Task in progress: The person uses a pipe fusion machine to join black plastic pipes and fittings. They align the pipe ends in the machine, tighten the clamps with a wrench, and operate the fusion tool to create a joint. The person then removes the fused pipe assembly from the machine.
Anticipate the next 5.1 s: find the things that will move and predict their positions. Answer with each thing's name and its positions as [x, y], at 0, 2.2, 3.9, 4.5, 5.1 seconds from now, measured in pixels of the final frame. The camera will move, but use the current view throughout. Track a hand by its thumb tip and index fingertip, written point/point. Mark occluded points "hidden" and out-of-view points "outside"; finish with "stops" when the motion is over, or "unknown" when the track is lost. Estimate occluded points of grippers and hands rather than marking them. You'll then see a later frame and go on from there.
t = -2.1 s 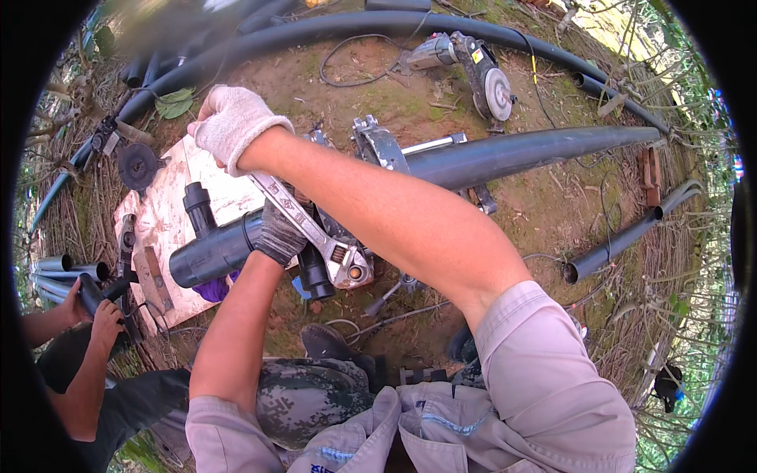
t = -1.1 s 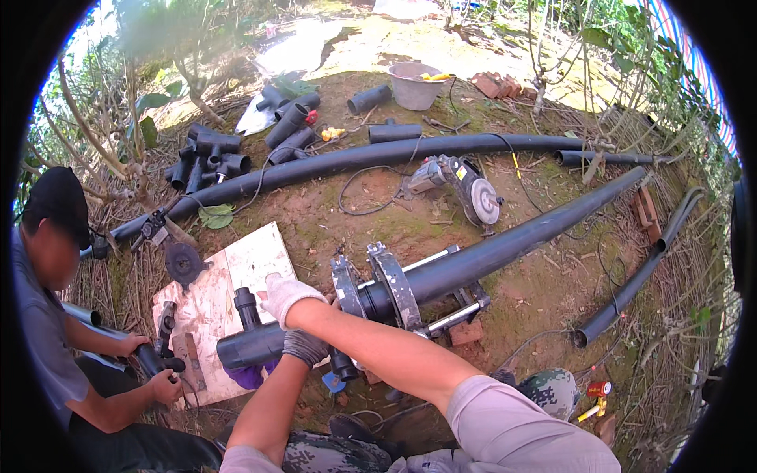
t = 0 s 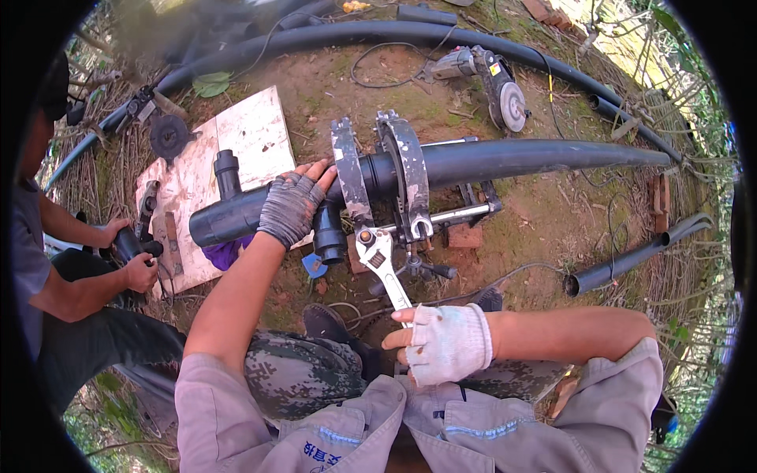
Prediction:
silver adjustable wrench: [395, 290] [286, 239] [419, 324] [377, 306] [363, 311]
left hand: [313, 198]/[332, 167] [149, 184]/[177, 168] [385, 206]/[384, 203] [383, 161]/[367, 131] [377, 163]/[357, 126]
right hand: [427, 378]/[425, 368] [245, 279]/[243, 256] [445, 277]/[416, 242] [374, 264]/[368, 271] [371, 258]/[361, 267]

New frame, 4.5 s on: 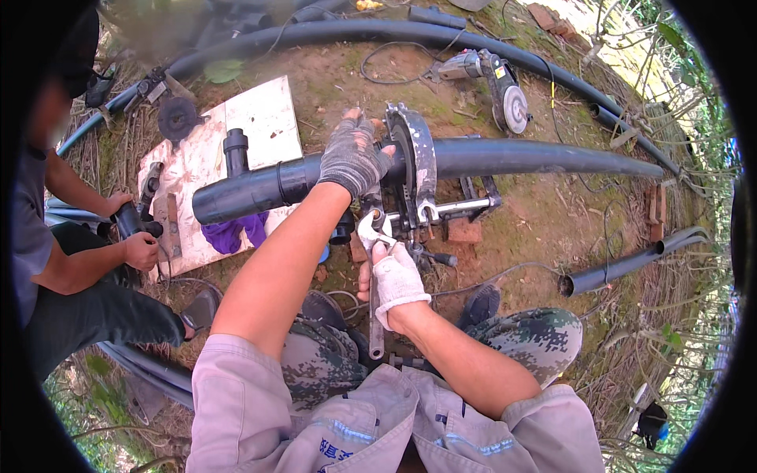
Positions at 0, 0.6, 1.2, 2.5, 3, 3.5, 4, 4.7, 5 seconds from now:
silver adjustable wrench: [377, 286] [364, 291] [432, 240] [456, 210] [486, 157] [422, 242] [394, 285] [367, 281] [433, 203]
left hand: [390, 148]/[376, 120] [383, 151]/[366, 115] [384, 152]/[371, 116] [265, 107]/[303, 118] [393, 162]/[397, 154] [392, 175]/[396, 201] [369, 191]/[364, 191] [365, 197]/[367, 194] [357, 159]/[361, 177]
right hand: [377, 245]/[370, 252] [374, 239]/[364, 248] [421, 244]/[424, 240] [501, 221]/[499, 220] [540, 121]/[530, 126] [426, 256]/[426, 235] [389, 272]/[377, 283] [362, 265]/[357, 272] [440, 219]/[444, 207]

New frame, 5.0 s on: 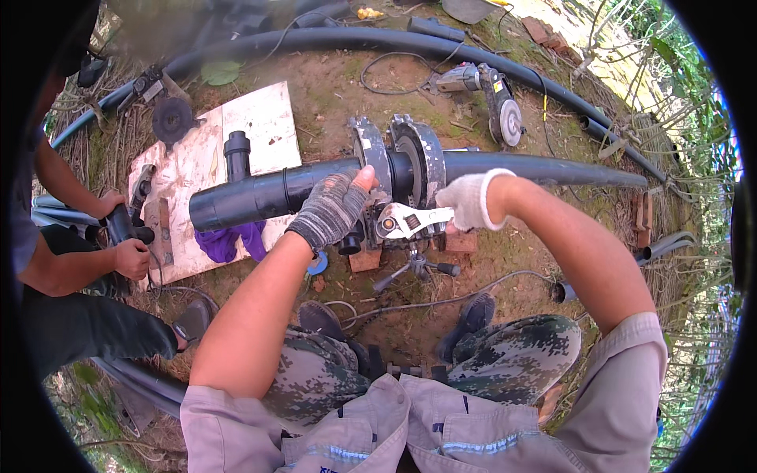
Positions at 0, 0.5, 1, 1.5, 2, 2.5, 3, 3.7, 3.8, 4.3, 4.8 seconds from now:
silver adjustable wrench: [440, 215] [353, 155] [321, 191] [394, 289] [447, 222] [369, 160] [312, 160] [409, 266] [423, 276] [404, 292] [389, 305]
left hand: [368, 170]/[368, 187] [280, 133]/[317, 146] [277, 131]/[288, 149] [435, 344]/[433, 312] [404, 233]/[405, 205] [347, 203]/[343, 192] [189, 192]/[203, 194] [185, 198]/[200, 207] [185, 196]/[199, 203] [192, 191]/[204, 208] [209, 183]/[215, 205]
right hand: [447, 231]/[449, 219] [335, 193]/[326, 190] [398, 178]/[383, 148] [432, 309]/[398, 277] [485, 216]/[472, 209] [397, 96]/[411, 102] [294, 105]/[300, 104] [449, 325]/[444, 319] [458, 333]/[455, 328] [410, 331]/[409, 311] [386, 233]/[407, 223]

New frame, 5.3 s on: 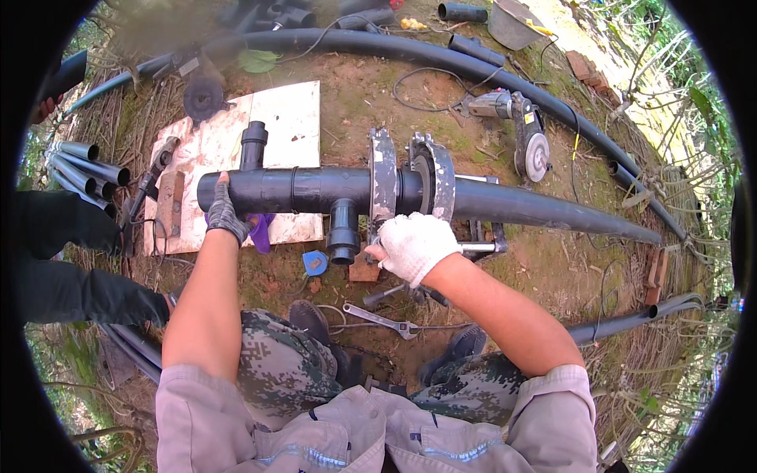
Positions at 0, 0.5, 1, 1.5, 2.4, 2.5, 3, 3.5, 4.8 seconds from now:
long black pipe with tee fittings: [464, 199] [465, 194] [465, 194] [437, 188] [442, 194] [457, 193] [470, 195] [462, 202] [453, 207]
metal pipe fusion machine with hinged clamps: [432, 213] [435, 214] [434, 223] [423, 222] [410, 216] [412, 212] [406, 208] [394, 216] [399, 219]
left hand: [225, 169]/[227, 189] [312, 146]/[301, 131] [389, 257]/[399, 239] [366, 249]/[378, 234] [356, 257]/[361, 236] [355, 255]/[359, 234] [347, 248]/[350, 227] [238, 225]/[239, 154] [246, 215]/[256, 157]
right hand: [375, 252]/[397, 245] [472, 193]/[476, 200] [474, 221]/[485, 222] [471, 238]/[480, 237] [413, 346]/[408, 337] [409, 342]/[405, 334] [400, 325]/[399, 317] [562, 221]/[536, 224] [579, 236]/[554, 223]

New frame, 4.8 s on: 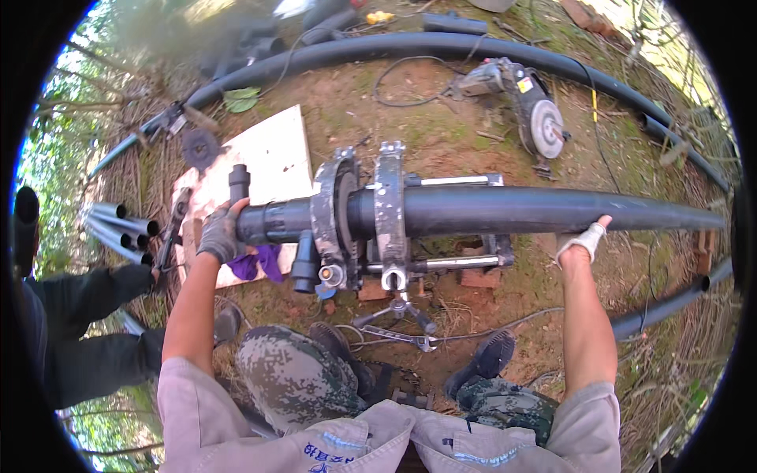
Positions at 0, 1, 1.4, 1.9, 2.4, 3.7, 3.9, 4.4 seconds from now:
long black pipe with tee fittings: [450, 210] [445, 211] [445, 211] [445, 211] [445, 211] [367, 45] [367, 64] [346, 44]
metal pipe fusion machine with hinged clamps: [393, 234] [399, 233] [399, 233] [394, 227] [402, 228] [402, 228] [402, 228] [418, 230]
left hand: [250, 254]/[246, 200] [349, 322]/[343, 293] [336, 274]/[340, 259] [319, 76]/[319, 62] [321, 136]/[314, 113] [175, 85]/[216, 70] [192, 92]/[224, 83] [170, 78]/[212, 70]
right hand: [609, 217]/[580, 204] [403, 294]/[390, 263] [389, 237]/[381, 203] [369, 53]/[383, 28] [475, 160]/[480, 135] [461, 167]/[463, 168] [419, 136]/[422, 146] [409, 145]/[409, 155]

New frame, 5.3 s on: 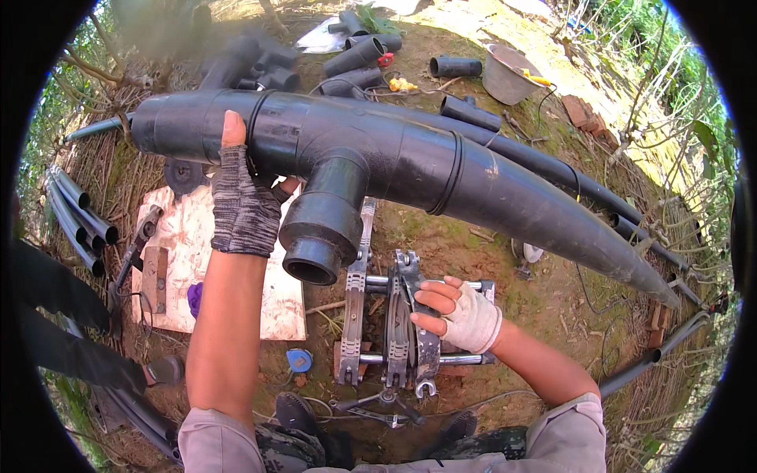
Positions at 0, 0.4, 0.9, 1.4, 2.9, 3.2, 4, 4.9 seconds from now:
long black pipe with tee fittings: [455, 175] [446, 163] [442, 162] [453, 120] [429, 249] [455, 252] [417, 243] [499, 258]
metal pipe fusion machine with hinged clamps: [402, 322] [405, 324] [414, 338] [429, 328] [403, 322] [401, 322] [411, 322] [384, 290]
left hand: [226, 106]/[256, 111] [240, 109]/[259, 109] [276, 129]/[270, 123] [275, 83]/[294, 89] [314, 223]/[316, 252] [331, 241]/[327, 249] [338, 249]/[328, 254] [339, 282]/[334, 269]
right hand: [438, 320]/[418, 317] [372, 234]/[365, 217] [316, 232]/[318, 215] [360, 177]/[374, 164] [369, 332]/[386, 306] [356, 324]/[375, 294] [383, 167]/[399, 157] [403, 361]/[404, 358]

